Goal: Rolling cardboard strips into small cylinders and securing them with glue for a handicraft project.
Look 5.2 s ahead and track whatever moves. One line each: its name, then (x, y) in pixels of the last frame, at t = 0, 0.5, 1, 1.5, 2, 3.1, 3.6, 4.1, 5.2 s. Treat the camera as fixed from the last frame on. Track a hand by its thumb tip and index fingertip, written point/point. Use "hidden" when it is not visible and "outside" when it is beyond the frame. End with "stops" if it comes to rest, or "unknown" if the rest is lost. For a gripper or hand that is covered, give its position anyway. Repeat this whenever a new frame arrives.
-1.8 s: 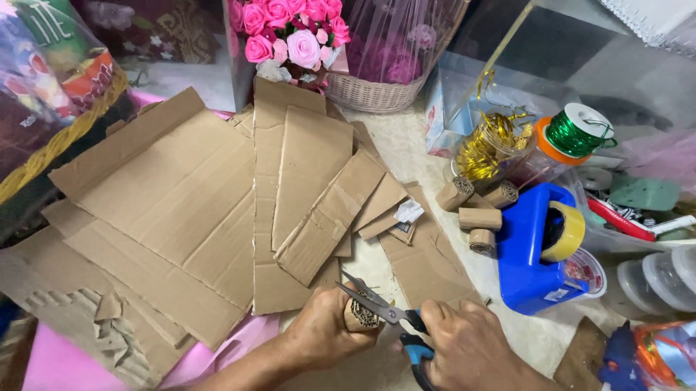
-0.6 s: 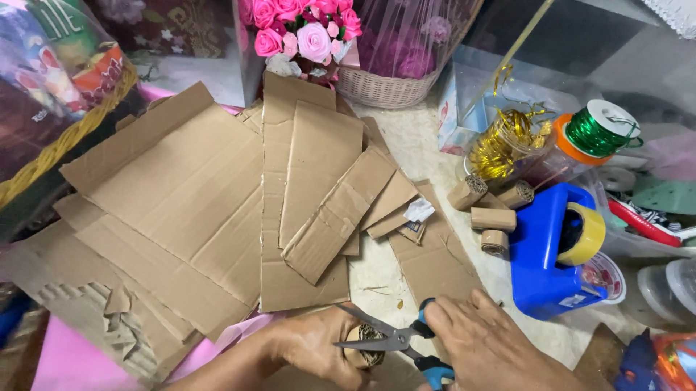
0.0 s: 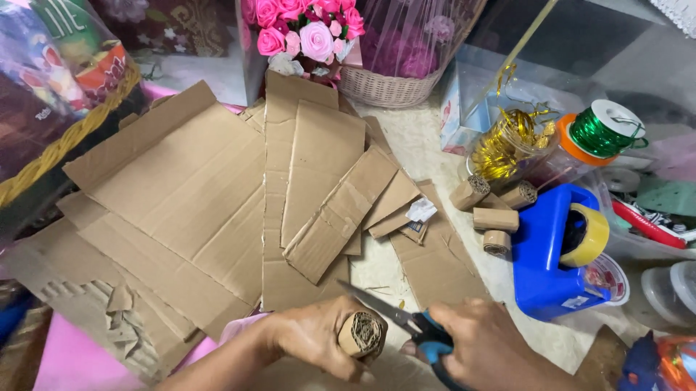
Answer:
rolled cardboard cylinder: (361, 335) (350, 296) (362, 302) (358, 300) (364, 327) (354, 291) (343, 287) (338, 279) (375, 309)
blue and black scissors: (411, 324) (438, 222) (439, 224) (425, 311) (409, 330) (450, 289) (459, 243) (435, 254) (438, 250)
left hand: (366, 380)/(357, 362) (374, 329)/(363, 323) (390, 326)/(372, 316) (382, 336)/(346, 316) (377, 360)/(355, 345) (384, 319)/(365, 319) (372, 294)/(374, 300) (349, 252)/(357, 276) (386, 334)/(373, 321)
right hand: (403, 349)/(437, 337) (417, 240)/(451, 239) (424, 245)/(455, 243) (414, 347)/(445, 324) (429, 373)/(432, 331) (438, 311)/(446, 309) (439, 264)/(486, 260) (445, 274)/(461, 255) (384, 327)/(378, 295)

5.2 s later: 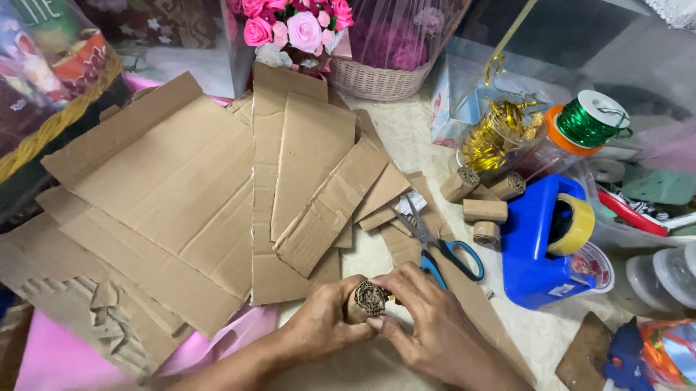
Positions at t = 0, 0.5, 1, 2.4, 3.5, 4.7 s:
rolled cardboard cylinder: (367, 301) (360, 288) (361, 293) (362, 290) (366, 299) (368, 308)
blue and black scissors: (428, 241) (430, 242) (451, 247) (438, 322) (433, 337) (423, 333)
left hand: (379, 325)/(365, 313) (368, 303)/(357, 293) (345, 307)/(355, 305) (375, 305)/(360, 295) (368, 313)/(358, 305) (371, 326)/(365, 317)
right hand: (375, 317)/(370, 287) (434, 279)/(460, 256) (456, 269)/(477, 270) (433, 355)/(468, 345) (430, 356)/(466, 360) (411, 359)/(454, 351)

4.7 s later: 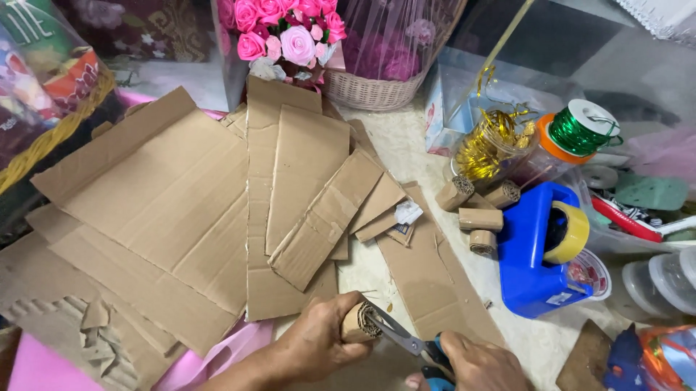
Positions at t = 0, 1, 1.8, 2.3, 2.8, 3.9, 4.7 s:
rolled cardboard cylinder: (362, 323) (368, 336) (355, 325) (354, 335) (349, 335) (351, 313) (353, 312)
blue and black scissors: (419, 348) (408, 341) (422, 319) (394, 334) (397, 333) (395, 199) (397, 199)
left hand: (365, 342)/(360, 332) (370, 355)/(371, 347) (372, 354)/(369, 340) (370, 367)/(343, 349) (360, 365)/(347, 347) (372, 342)/(349, 327) (377, 334)/(355, 325)
right hand: (407, 374)/(451, 365) (395, 378)/(441, 354) (404, 351)/(446, 347) (388, 378)/(431, 338) (447, 348)/(433, 340) (376, 220)/(411, 219) (379, 222)/(413, 204)

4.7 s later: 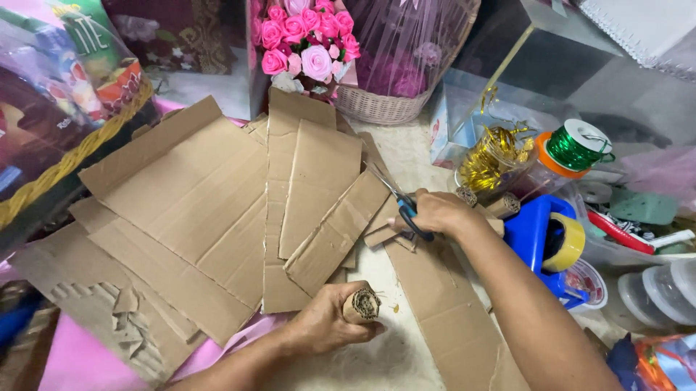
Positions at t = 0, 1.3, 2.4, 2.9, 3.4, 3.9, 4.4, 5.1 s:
rolled cardboard cylinder: (361, 306) (353, 289) (363, 312) (363, 305) (366, 307) (368, 300) (368, 302) (361, 302)
left hand: (384, 327)/(364, 318) (378, 309)/(358, 299) (359, 324)/(363, 299) (364, 315)/(360, 299) (359, 315)/(361, 304) (371, 320)/(356, 301) (366, 317)/(359, 300) (365, 314)/(358, 303)
right hand: (386, 224)/(418, 209) (378, 221)/(409, 192) (368, 337)/(373, 308) (367, 333)/(375, 297) (366, 334)/(371, 309) (383, 323)/(378, 290) (376, 324)/(378, 292) (401, 313)/(393, 285)

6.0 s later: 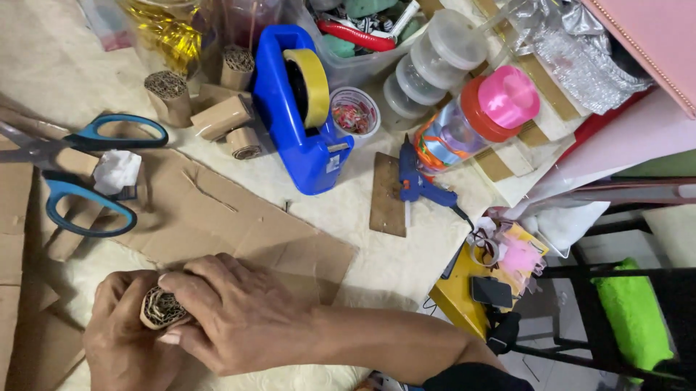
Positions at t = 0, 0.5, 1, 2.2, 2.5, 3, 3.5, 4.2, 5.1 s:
rolled cardboard cylinder: (164, 307) (168, 326) (219, 323) (189, 299) (197, 294) (199, 291) (201, 290) (193, 293) (194, 291)
left hand: (174, 313)/(164, 280) (189, 342)/(185, 300) (231, 332)/(208, 299) (200, 307)/(194, 288) (210, 299)/(201, 289) (206, 295)/(197, 292) (202, 297)/(200, 293) (199, 296)/(196, 295) (207, 295)/(197, 287)
right hand: (167, 331)/(165, 278) (186, 320)/(169, 304) (228, 296)/(257, 302) (168, 300)/(216, 301) (175, 295)/(224, 288) (183, 288)/(231, 265) (213, 279)/(235, 275) (173, 291)/(226, 269) (197, 282)/(228, 298)

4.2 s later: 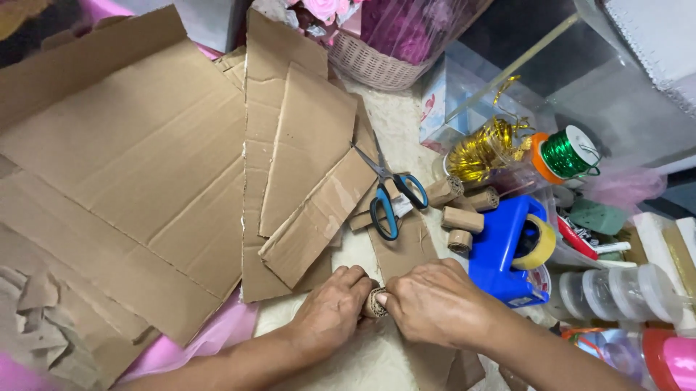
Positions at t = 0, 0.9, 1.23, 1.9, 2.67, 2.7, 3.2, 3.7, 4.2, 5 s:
left hand: (375, 308)/(364, 304) (381, 311)/(370, 299) (382, 314)/(368, 299) (382, 314)/(369, 297) (366, 301)/(368, 297) (364, 300)/(368, 297) (369, 314)/(369, 289) (372, 312)/(366, 293) (371, 314)/(362, 294) (366, 319)/(367, 288)
right hand: (382, 293)/(412, 306) (394, 299)/(406, 327) (394, 302)/(413, 323) (389, 299)/(404, 324) (386, 293)/(409, 324) (387, 293)/(411, 324) (390, 302)/(385, 324) (387, 305)/(394, 327) (395, 306)/(405, 313) (382, 309)/(398, 317)

